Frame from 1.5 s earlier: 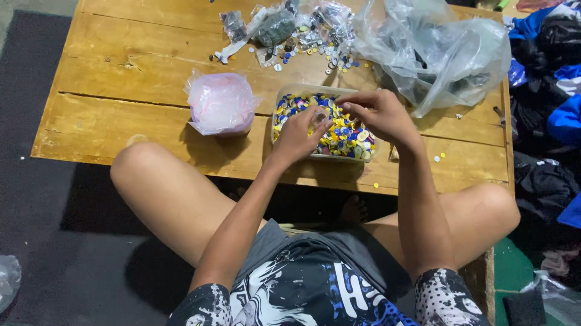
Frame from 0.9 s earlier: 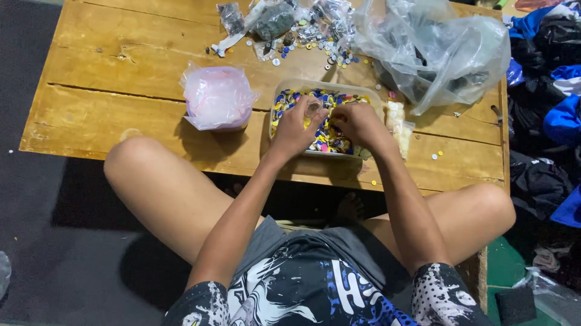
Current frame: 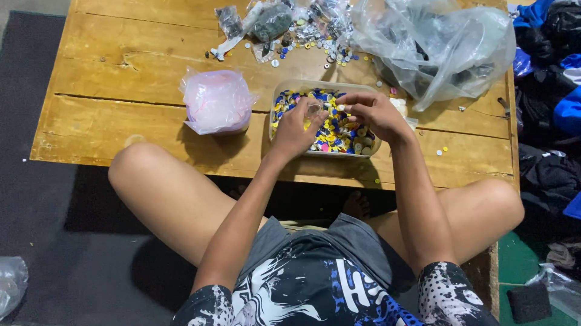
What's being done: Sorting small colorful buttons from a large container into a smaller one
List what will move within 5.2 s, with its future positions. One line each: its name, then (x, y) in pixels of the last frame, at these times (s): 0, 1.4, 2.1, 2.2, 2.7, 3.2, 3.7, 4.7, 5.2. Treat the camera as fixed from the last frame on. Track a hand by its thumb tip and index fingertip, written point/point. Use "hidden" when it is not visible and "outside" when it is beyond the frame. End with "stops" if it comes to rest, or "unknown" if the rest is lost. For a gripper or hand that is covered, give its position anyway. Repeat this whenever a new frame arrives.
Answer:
small clear plastic bag: (312, 113) (311, 115) (312, 116) (313, 115) (318, 116) (317, 116) (317, 116) (301, 108) (302, 108)
left hand: (328, 113)/(319, 109) (329, 115)/(320, 111) (329, 115)/(321, 111) (330, 115)/(322, 111) (336, 121)/(327, 114) (321, 126)/(320, 117) (326, 124)/(326, 109) (312, 119)/(306, 98) (312, 114)/(305, 97)
right hand: (344, 109)/(340, 100) (344, 112)/(338, 100) (343, 111)/(339, 102) (342, 106)/(337, 99) (337, 106)/(328, 88) (324, 109)/(320, 94) (328, 116)/(321, 94) (335, 132)/(330, 126) (328, 133)/(325, 127)

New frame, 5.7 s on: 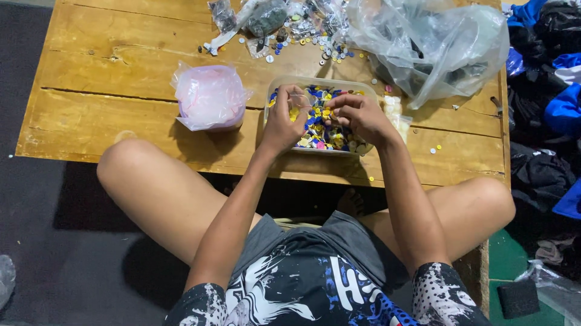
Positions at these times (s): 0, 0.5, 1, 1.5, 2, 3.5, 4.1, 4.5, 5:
small clear plastic bag: (297, 105) (301, 109) (314, 115) (314, 115) (315, 115) (314, 114) stops
left hand: (307, 112)/(301, 95) (307, 115)/(307, 97) (309, 132)/(319, 109) (309, 131)/(319, 110) (310, 130)/(319, 109) (310, 129)/(321, 109) (308, 125)/(318, 106) stops
right hand: (334, 111)/(325, 103) (329, 116)/(331, 103) (323, 115)/(324, 100) (321, 116)/(322, 101) (322, 116)/(324, 103) (329, 110)/(326, 104) (345, 100)/(335, 91) (339, 102)/(335, 93) (340, 102)/(337, 92)

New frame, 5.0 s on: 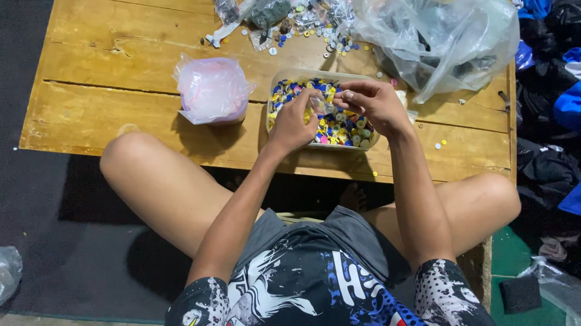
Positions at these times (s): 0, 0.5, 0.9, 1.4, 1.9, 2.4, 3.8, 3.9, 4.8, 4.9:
small clear plastic bag: (314, 106) (314, 106) (315, 107) (316, 107) (319, 109) (312, 109) (298, 95) stops
left hand: (312, 118)/(323, 99) (313, 119)/(322, 99) (313, 120)/(323, 99) (311, 121)/(324, 100) (316, 123)/(323, 101) (320, 118)/(322, 98) (314, 90)/(307, 83) stops
right hand: (344, 95)/(342, 85) (349, 82)/(346, 80) (348, 97)/(342, 78) (347, 96)/(342, 75) (333, 107)/(326, 70) (351, 87)/(346, 72) (337, 103)/(325, 91) (338, 102)/(326, 88) (319, 123)/(312, 117) (320, 116)/(316, 108)

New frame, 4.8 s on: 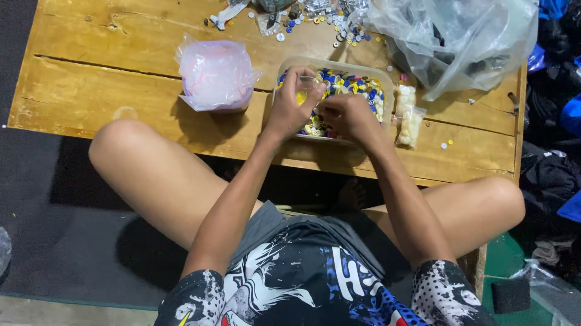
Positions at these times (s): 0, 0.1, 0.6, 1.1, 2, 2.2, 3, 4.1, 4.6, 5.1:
small clear plastic bag: (305, 90) (305, 89) (307, 90) (310, 93) (324, 105) (330, 103) (314, 98) stops
left hand: (325, 87)/(313, 76) (325, 87)/(313, 77) (330, 89)/(313, 75) (333, 91)/(317, 78) (339, 121)/(335, 96) (339, 118)/(339, 96) (332, 96)/(327, 90) (331, 94)/(319, 83) stops
right hand: (325, 117)/(318, 110) (326, 110)/(323, 101) (331, 103)/(330, 92) (339, 100)/(335, 88) (341, 98)/(332, 88) (342, 99)/(334, 86) (349, 105)/(346, 105) (350, 101)/(346, 88) (334, 124)/(323, 117) (341, 110)/(338, 91)

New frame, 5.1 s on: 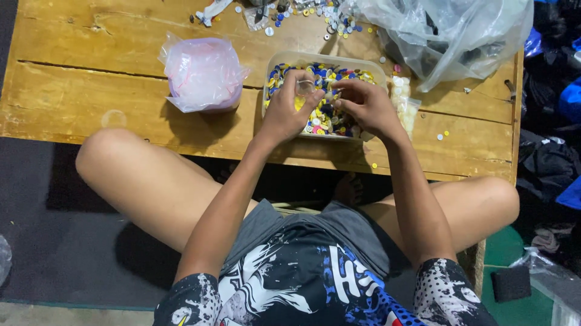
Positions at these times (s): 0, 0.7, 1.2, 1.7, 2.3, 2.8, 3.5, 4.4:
small clear plastic bag: (302, 94) (304, 94) (305, 94) (308, 100) (318, 104) (304, 94) (307, 88) (304, 87)
left hand: (325, 92)/(312, 80) (324, 92)/(311, 82) (326, 92)/(313, 81) (329, 100)/(315, 84) (327, 118)/(320, 99) (325, 92)/(311, 84) (322, 97)/(314, 73) (311, 91)/(310, 68)
right hand: (333, 106)/(329, 87) (350, 93)/(346, 81) (320, 119)/(315, 114) (340, 97)/(336, 85) (330, 100)/(318, 91) (325, 126)/(315, 109) (328, 101)/(319, 92) (337, 101)/(333, 84)

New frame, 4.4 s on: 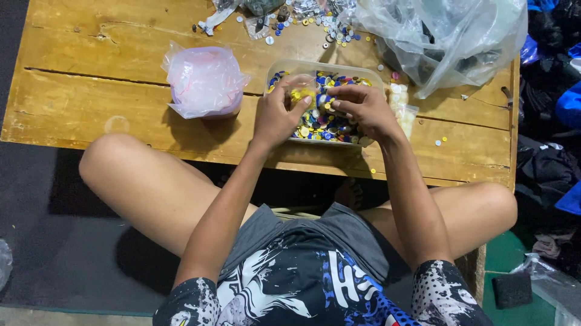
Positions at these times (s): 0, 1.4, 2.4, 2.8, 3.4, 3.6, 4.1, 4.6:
right hand: (335, 107)/(331, 90) (331, 102)/(322, 91) (336, 104)/(328, 91) (335, 94)/(332, 83) (337, 96)/(338, 76) (342, 91)/(338, 77) (340, 92)/(339, 72) (341, 78)/(333, 64)

